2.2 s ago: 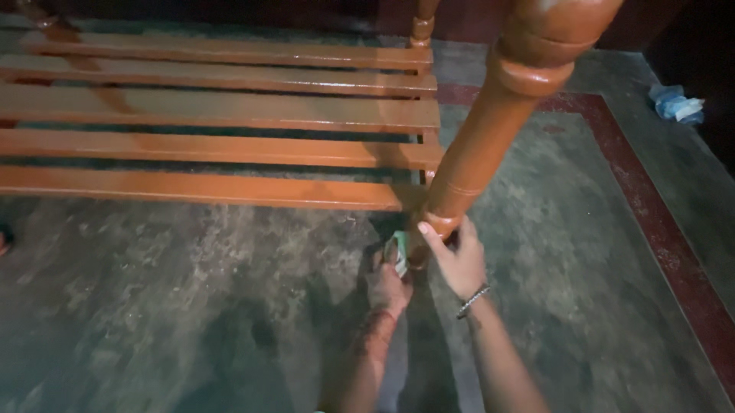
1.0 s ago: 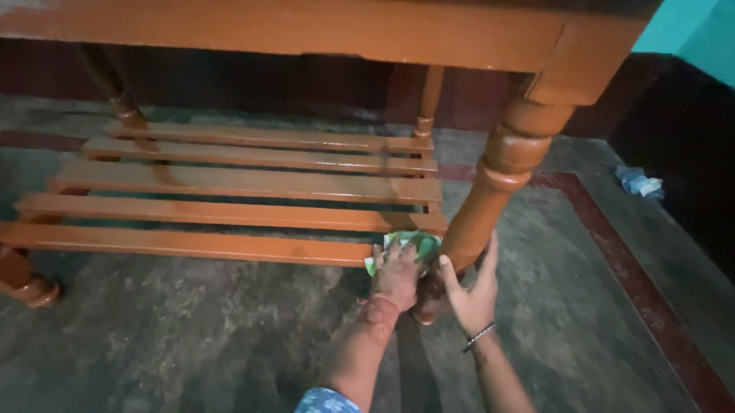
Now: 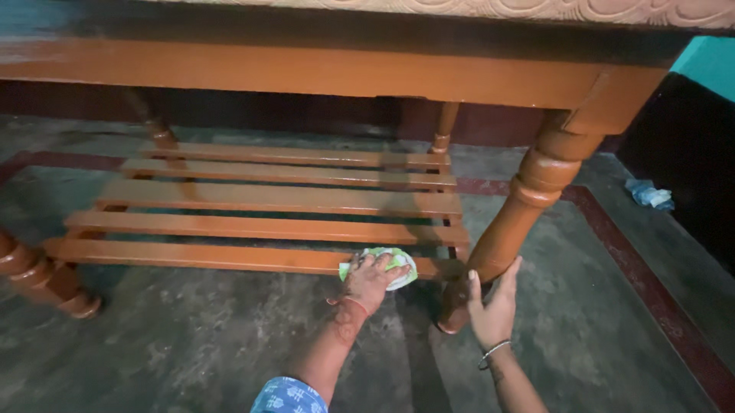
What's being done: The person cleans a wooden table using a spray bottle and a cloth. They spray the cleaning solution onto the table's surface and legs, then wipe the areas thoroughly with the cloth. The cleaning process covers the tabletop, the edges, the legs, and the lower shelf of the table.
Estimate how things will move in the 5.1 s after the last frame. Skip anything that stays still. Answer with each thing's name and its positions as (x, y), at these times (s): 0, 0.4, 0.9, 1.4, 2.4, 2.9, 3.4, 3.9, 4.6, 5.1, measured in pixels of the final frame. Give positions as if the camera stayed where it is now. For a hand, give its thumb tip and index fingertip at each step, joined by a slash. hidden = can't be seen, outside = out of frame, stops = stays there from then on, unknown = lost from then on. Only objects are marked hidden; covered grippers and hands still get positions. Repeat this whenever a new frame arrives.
green and white cloth: (381, 266) (356, 271) (367, 223) (463, 115) (395, 79) (261, 64) (222, 62) (109, 52) (170, 178) (298, 235)
left hand: (385, 278)/(408, 267) (362, 293)/(380, 274) (365, 247)/(364, 209) (464, 151)/(506, 107) (398, 110)/(459, 58) (289, 90)/(294, 39) (257, 94)/(260, 41) (150, 76)/(130, 32) (138, 154)/(125, 144) (297, 214)/(290, 204)
right hand: (471, 275)/(522, 255) (441, 301)/(493, 269) (432, 267)/(490, 226) (553, 130)/(704, 36) (634, 97)/outside (629, 84)/outside (377, 106)/outside (339, 100)/outside (435, 190)/(432, 120) (438, 275)/(432, 232)

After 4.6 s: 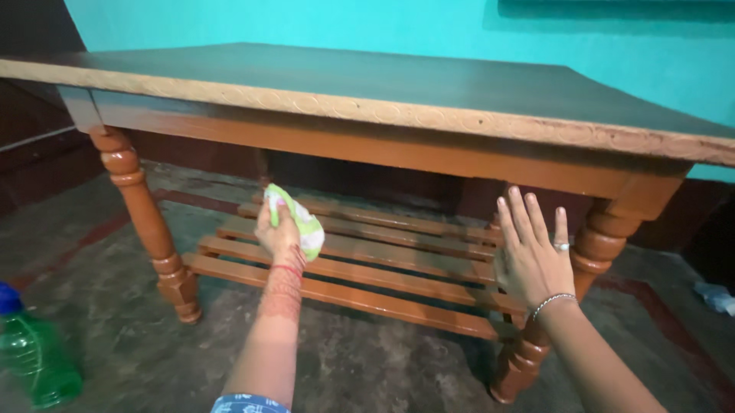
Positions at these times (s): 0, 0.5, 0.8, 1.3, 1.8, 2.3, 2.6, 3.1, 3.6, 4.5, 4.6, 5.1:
green and white cloth: (295, 221) (373, 283) (419, 310) (480, 328) (444, 318) (407, 313) (375, 306) (340, 296) (312, 293) (260, 286) (255, 284) (232, 281)
left hand: (282, 202)/(273, 195) (375, 264)/(370, 256) (434, 319)/(442, 306) (503, 346)/(499, 337) (463, 330)/(467, 319) (425, 324)/(432, 311) (392, 317)/(397, 304) (357, 305)/(361, 292) (330, 299)/(332, 288) (278, 290)/(278, 277) (273, 290)/(273, 278) (249, 283)/(249, 272)
right hand: (502, 254)/(504, 200) (497, 337)/(493, 296) (492, 357)/(489, 327) (468, 384)/(476, 349) (480, 368)/(488, 333) (445, 361)/(455, 317) (431, 357)/(442, 310) (395, 352)/(405, 298) (349, 330)/(364, 288) (292, 323)/(304, 282) (293, 328)/(304, 282) (289, 331)/(299, 284)

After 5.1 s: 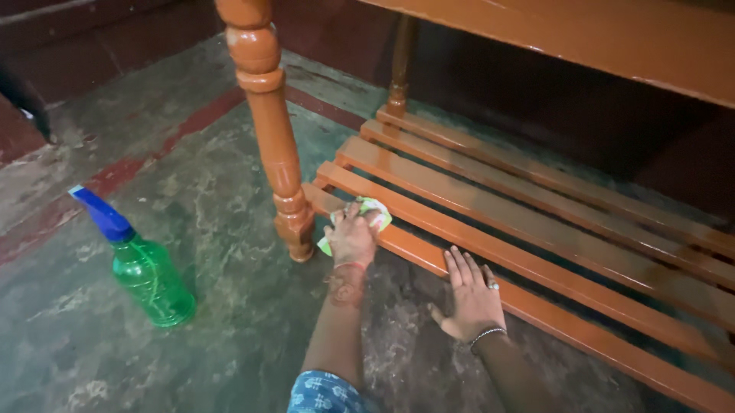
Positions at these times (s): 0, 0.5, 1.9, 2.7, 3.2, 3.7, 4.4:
green and white cloth: (357, 220) (331, 209) (411, 267) (479, 300) (533, 335) (601, 368) (650, 389)
left hand: (377, 227)/(378, 213) (351, 209)/(347, 198) (402, 252)/(389, 238) (476, 292)/(464, 273) (532, 328)/(516, 304) (610, 373)/(594, 343) (666, 411)/(657, 377)
right hand: (429, 304)/(449, 247) (441, 283)/(451, 248) (537, 353)/(567, 303) (600, 407)/(594, 323) outside/(685, 361) outside/(698, 367) outside/(689, 372)

